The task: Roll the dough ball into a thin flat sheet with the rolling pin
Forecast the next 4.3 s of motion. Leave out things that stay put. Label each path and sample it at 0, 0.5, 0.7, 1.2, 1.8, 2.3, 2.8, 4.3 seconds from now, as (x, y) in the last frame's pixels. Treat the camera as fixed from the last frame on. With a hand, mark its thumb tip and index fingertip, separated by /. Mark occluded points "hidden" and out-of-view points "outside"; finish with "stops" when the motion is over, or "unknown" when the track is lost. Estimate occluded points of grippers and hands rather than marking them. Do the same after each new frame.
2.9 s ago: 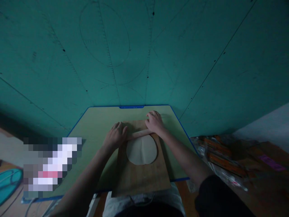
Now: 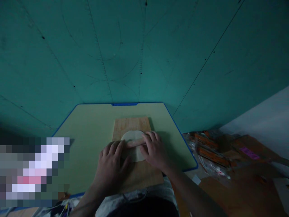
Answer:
wooden rolling pin: (132, 143) (132, 143) (133, 143) (133, 144) (132, 145) (132, 143) (132, 134) (131, 141)
left hand: (127, 154)/(124, 141) (122, 155)/(124, 142) (122, 156)/(125, 142) (121, 156)/(125, 143) (120, 155)/(125, 144) (122, 155)/(124, 143) (123, 131)/(120, 125) (137, 162)/(133, 141)
right hand: (142, 145)/(141, 137) (143, 144)/(140, 138) (145, 144)/(141, 139) (146, 144)/(141, 138) (146, 145)/(140, 139) (145, 145)/(140, 138) (139, 128)/(140, 128) (137, 157)/(134, 139)

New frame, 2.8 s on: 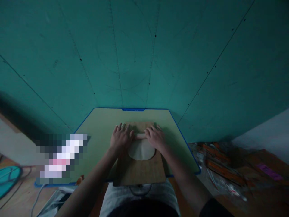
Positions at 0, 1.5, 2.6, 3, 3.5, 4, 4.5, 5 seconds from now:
left hand: (132, 132)/(129, 127) (143, 160)/(139, 141) (136, 141)/(131, 131) (139, 139)/(133, 133) (139, 137)/(133, 130) (139, 137)/(134, 130) (139, 137)/(134, 130) (139, 137)/(134, 132)
right hand: (146, 131)/(146, 131) (142, 156)/(141, 140) (143, 144)/(145, 133) (143, 141)/(145, 131) (141, 137)/(143, 129) stops

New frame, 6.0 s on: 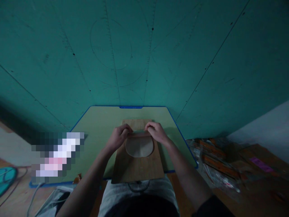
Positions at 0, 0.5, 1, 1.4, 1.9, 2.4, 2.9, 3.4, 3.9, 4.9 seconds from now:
wooden rolling pin: (138, 135) (138, 136) (138, 137) (138, 140) (137, 145) (137, 144) (137, 144) (137, 145) (137, 146) (136, 143)
left hand: (127, 130)/(131, 133) (131, 130)/(130, 132) (127, 127)/(127, 130) (125, 133)/(127, 138) (124, 133)/(122, 140) (127, 133)/(127, 138) (131, 135)/(129, 131) (131, 137)/(128, 130) (131, 143)/(131, 138) (133, 134)/(130, 133)
right hand: (148, 129)/(145, 131) (145, 130)/(145, 132) (149, 127)/(149, 130) (149, 131)/(149, 134) (149, 137)/(151, 140) (149, 132)/(147, 132) (151, 135)/(149, 137) (152, 135)/(148, 138) (143, 141)/(143, 135) (140, 133)/(142, 129)

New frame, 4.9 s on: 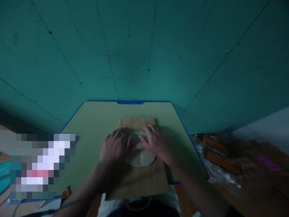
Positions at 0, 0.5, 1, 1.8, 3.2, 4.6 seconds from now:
wooden rolling pin: (135, 146) (136, 147) (137, 143) (137, 137) (136, 142) (137, 138)
left hand: (131, 137)/(128, 134) (131, 139)/(127, 130) (130, 133)/(128, 132) (131, 128)/(128, 126) (126, 131)/(124, 138) (130, 128)/(126, 124)
right hand: (140, 135)/(143, 129) (143, 137)/(144, 131) (146, 129)/(146, 128) (147, 126)/(147, 129) (147, 130)/(148, 135) (148, 127)/(149, 125)

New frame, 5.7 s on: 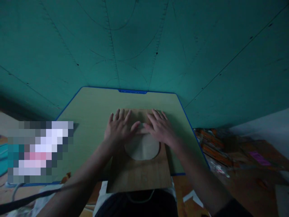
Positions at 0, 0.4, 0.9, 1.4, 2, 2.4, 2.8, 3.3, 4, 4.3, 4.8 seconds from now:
wooden rolling pin: (139, 130) (139, 125) (140, 145) (136, 139) (103, 135) (103, 135) (103, 136) (104, 136) stops
flat round dough sheet: (142, 143) (142, 143) (142, 143) (142, 143) (142, 143) (141, 142) (141, 143) (136, 141) (138, 148) (139, 145) (139, 145)
left hand: (137, 123)/(129, 112) (135, 112)/(130, 111) (137, 159)/(135, 143) (119, 151)/(128, 143) (93, 151)/(98, 147) (95, 152)/(98, 147) (95, 153)/(98, 147) (97, 152)/(99, 145) (97, 153)/(99, 145) (97, 153)/(99, 145) (97, 152)/(99, 141)
right hand: (143, 125)/(146, 114) (145, 112)/(147, 113) (153, 154)/(150, 140) (171, 142)/(167, 136) (139, 128)/(138, 127) (138, 126)/(138, 127) (138, 126)/(137, 129) (138, 123)/(137, 126) (151, 145)/(146, 144) (133, 155)/(131, 136) (151, 166)/(150, 146)

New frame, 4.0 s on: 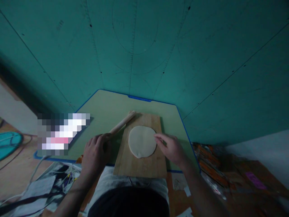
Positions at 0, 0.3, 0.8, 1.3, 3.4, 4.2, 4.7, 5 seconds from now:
wooden rolling pin: (116, 128) (116, 129) (117, 129) (138, 146) hidden (138, 138) (137, 147) (137, 157)
left hand: (109, 142)/(110, 137) (108, 142)/(109, 136) (109, 141)/(110, 134) (123, 154)/(133, 145) unknown
right hand: (154, 140)/(150, 139) (137, 149)/(137, 133) (151, 161)/(151, 144) (164, 139)/(162, 128) (139, 164)/(141, 142) (161, 131)/(158, 124) (153, 141)/(152, 130) (161, 170)/(162, 149)

